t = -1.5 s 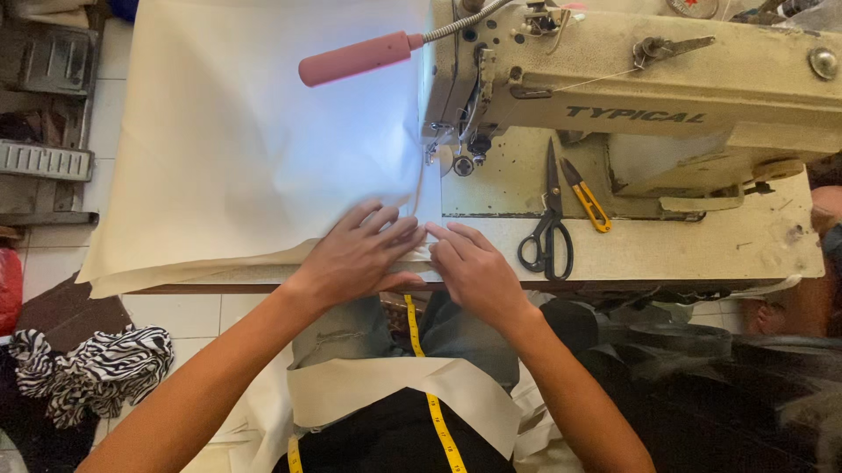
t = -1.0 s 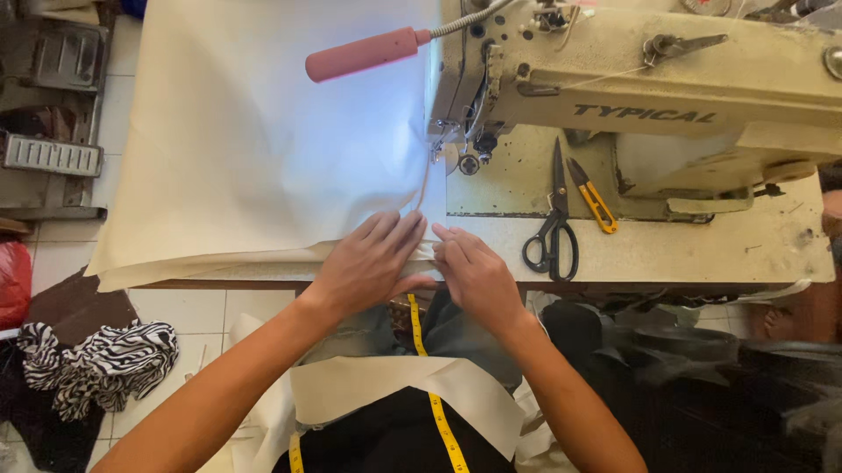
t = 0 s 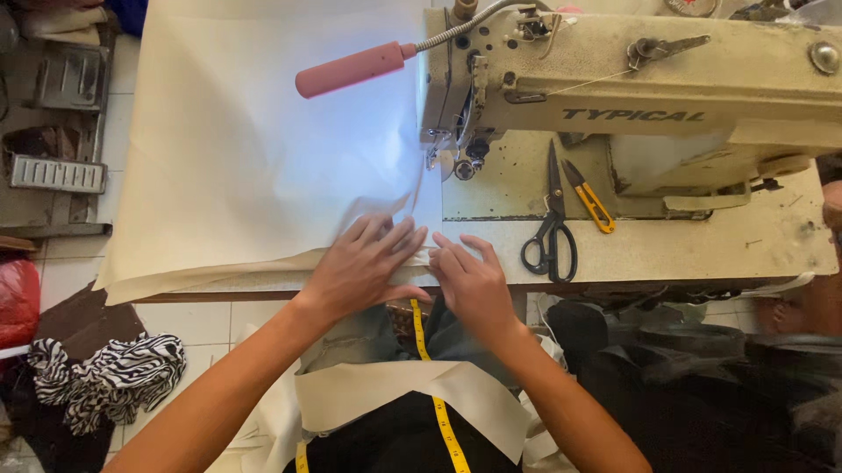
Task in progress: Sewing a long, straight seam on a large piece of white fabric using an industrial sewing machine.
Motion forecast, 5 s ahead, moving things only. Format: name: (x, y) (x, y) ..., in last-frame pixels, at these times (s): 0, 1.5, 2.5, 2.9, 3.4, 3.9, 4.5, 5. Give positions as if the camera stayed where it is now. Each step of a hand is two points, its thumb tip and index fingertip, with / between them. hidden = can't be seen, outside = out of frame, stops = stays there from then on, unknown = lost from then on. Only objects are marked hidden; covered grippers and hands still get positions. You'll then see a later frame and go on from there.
large white fabric piece: (276, 145) (267, 116) (260, 95) (246, 100) (261, 101) (258, 97) stops
yellow thread snips: (589, 200) (589, 200) (589, 200) (589, 200) (589, 200) (589, 181) (578, 196) (578, 196)
left hand: (430, 297)/(423, 236) (422, 212)/(415, 171) (419, 208)/(417, 166) (420, 205)/(415, 166) (417, 169)/(409, 172) (416, 161)/(409, 164) (418, 174)/(414, 171) (422, 174)/(412, 170)
right hand: (429, 263)/(432, 265) (425, 197)/(429, 198) outside (797, 203)/outside (810, 134)/outside (595, 193)/(600, 176) (623, 141)/(628, 151) unknown

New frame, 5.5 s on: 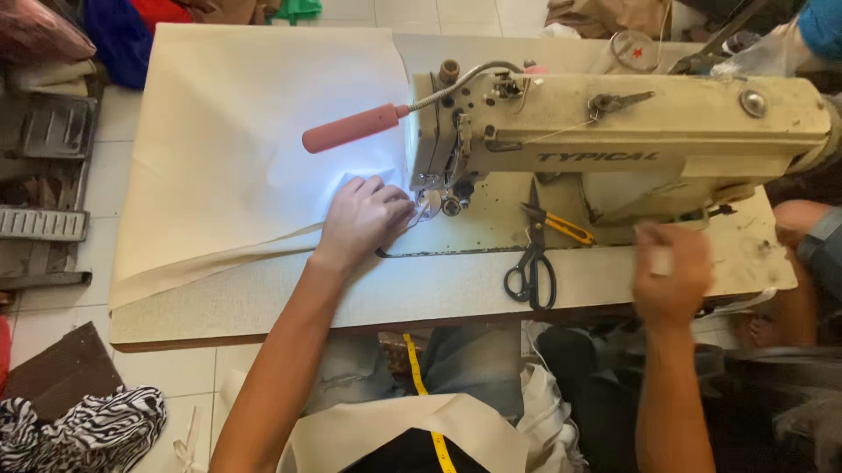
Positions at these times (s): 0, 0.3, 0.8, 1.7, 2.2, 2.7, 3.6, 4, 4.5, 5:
large white fabric piece: (261, 151) (261, 145) (263, 143) (259, 143) (259, 143) (261, 145) (253, 147) (240, 191) (258, 256) (267, 252)
yellow thread snips: (560, 226) (555, 210) (478, 198) (462, 196) (450, 196) (451, 195) (471, 210) stops
left hand: (413, 203)/(406, 206) (410, 193)/(405, 195) (410, 191)/(406, 192) (406, 189)/(405, 192) (407, 190)/(405, 192) (407, 191)/(404, 193) (332, 211)/(329, 184) (292, 306)/(244, 249) (242, 446)/(223, 396) outside
right hand: (654, 232)/(658, 216) (563, 223)/(568, 198) (478, 199)/(477, 189) (471, 191)/(485, 204) (448, 189)/(478, 207) (443, 189)/(481, 208) (482, 265)/(483, 233) (374, 402)/(365, 396) (413, 372)/(402, 366) (384, 395)/(374, 390)

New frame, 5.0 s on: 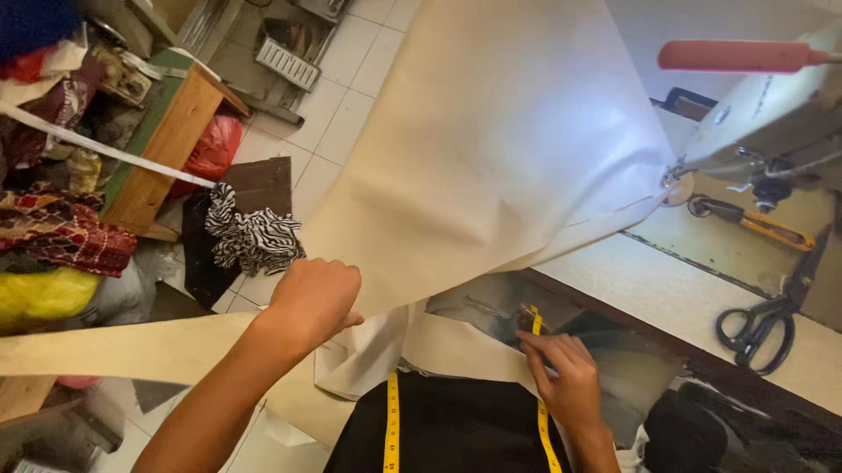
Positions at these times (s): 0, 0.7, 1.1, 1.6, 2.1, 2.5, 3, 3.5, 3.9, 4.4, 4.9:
large white fabric piece: (493, 164) (497, 156) (498, 160) (490, 165) (478, 192) (518, 267) (602, 254) (532, 223) (520, 223) (498, 210) (521, 206)
left hand: (356, 321)/(335, 304) (388, 324)/(379, 269) (378, 281)/(372, 240) (375, 294)/(381, 261) (469, 422)/(437, 390) (759, 409)/(719, 360) outside/(754, 447) (698, 402)/(689, 394) (668, 364)/(658, 355) (646, 354)/(638, 343) (646, 348)/(641, 345)
right hand: (525, 348)/(520, 337) (517, 346)/(510, 335) (518, 345)/(512, 336) (518, 345)/(512, 335) (547, 349)/(541, 338) (727, 449)/(737, 372) outside/(755, 452) (700, 397)/(694, 390) (705, 383)/(702, 382) (678, 371)/(681, 374) (766, 278)/(788, 265)

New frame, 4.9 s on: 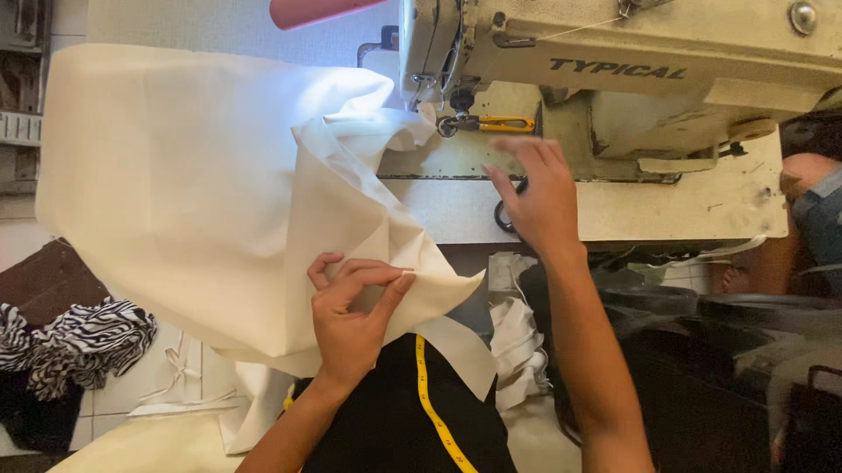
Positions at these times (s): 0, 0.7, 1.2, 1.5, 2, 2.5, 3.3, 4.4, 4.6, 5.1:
large white fabric piece: (230, 204) (231, 195) (221, 196) (224, 198) (226, 197) (279, 206) (253, 208) (260, 206) (256, 208) (262, 216)
yellow thread snips: (497, 125) (481, 288) (480, 307) (480, 305) (508, 233) (537, 102) stops
left hand: (410, 274)/(404, 274) (444, 304)/(441, 308) (449, 310)/(442, 318) (451, 310)/(443, 317) (455, 311)/(451, 313) (468, 419)/(459, 417) (224, 177)/(187, 127) (305, 423)/(293, 424) (293, 430)/(279, 435) (265, 444)/(266, 440)
right hand: (483, 169)/(493, 152) (466, 309)/(479, 280) (461, 327)/(489, 302) (461, 320)/(491, 301) (486, 242)/(496, 234) (455, 211)/(453, 196) (387, 292)/(388, 292) (351, 286)/(389, 259) (349, 281)/(388, 258) (403, 329)/(392, 296)

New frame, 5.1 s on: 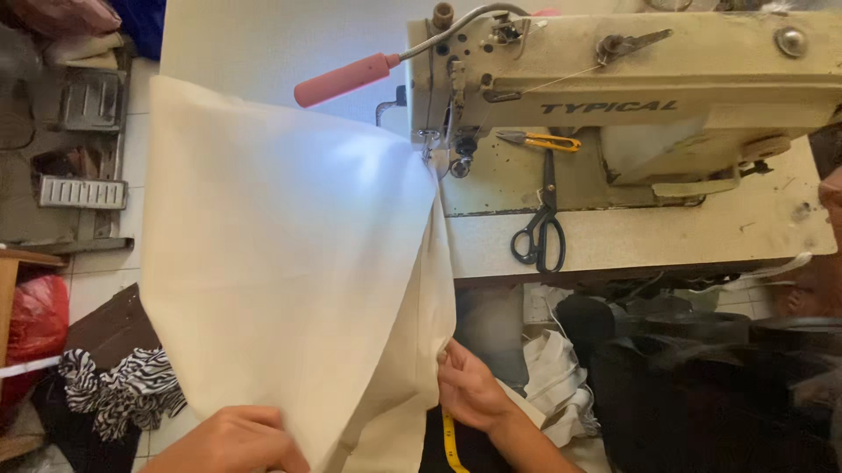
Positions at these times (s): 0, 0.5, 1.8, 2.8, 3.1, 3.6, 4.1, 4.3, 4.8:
large white fabric piece: (292, 263) (305, 272) (311, 265) (289, 255) (287, 263) (282, 264) (283, 258) (285, 260) (277, 264)
left hand: outside/(295, 472) (406, 457)/(401, 468) (414, 182)/(396, 176) (411, 205)/(404, 173) (427, 251)/(426, 208) (423, 251)/(423, 206) (446, 276)/(427, 242) (423, 274)/(413, 270) (392, 231)/(386, 234)
right hand: (426, 364)/(415, 332) (450, 302)/(462, 296) (418, 325)/(431, 332) (409, 327)/(430, 343) (447, 263)/(447, 269) (435, 153)/(447, 164) (445, 265)/(459, 282) (418, 317)/(419, 319) (443, 182)/(437, 169)

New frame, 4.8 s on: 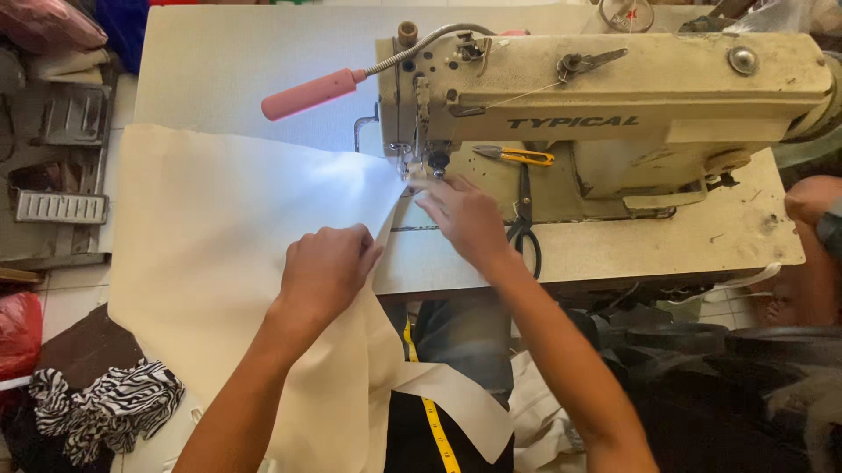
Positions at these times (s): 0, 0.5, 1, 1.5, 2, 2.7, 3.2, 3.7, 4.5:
large white fabric piece: (250, 282) (250, 280) (254, 277) (258, 270) (262, 266) (263, 261) (253, 261) (263, 263) (262, 269)
left hand: (368, 248)/(363, 251) (373, 261)/(370, 250) (395, 275)/(390, 258) (409, 238)/(407, 224) (393, 232)/(403, 211) (395, 207)/(396, 180) (416, 281)/(385, 265) (402, 387)/(377, 370) (401, 410)/(385, 405)
right hand: (419, 200)/(414, 186) (410, 188)/(407, 185) (403, 226)/(394, 220) (412, 246)/(402, 242) (410, 244)/(398, 238) (410, 212)/(397, 205) (428, 279)/(432, 255) (412, 325)/(420, 313) (406, 340)/(396, 343)

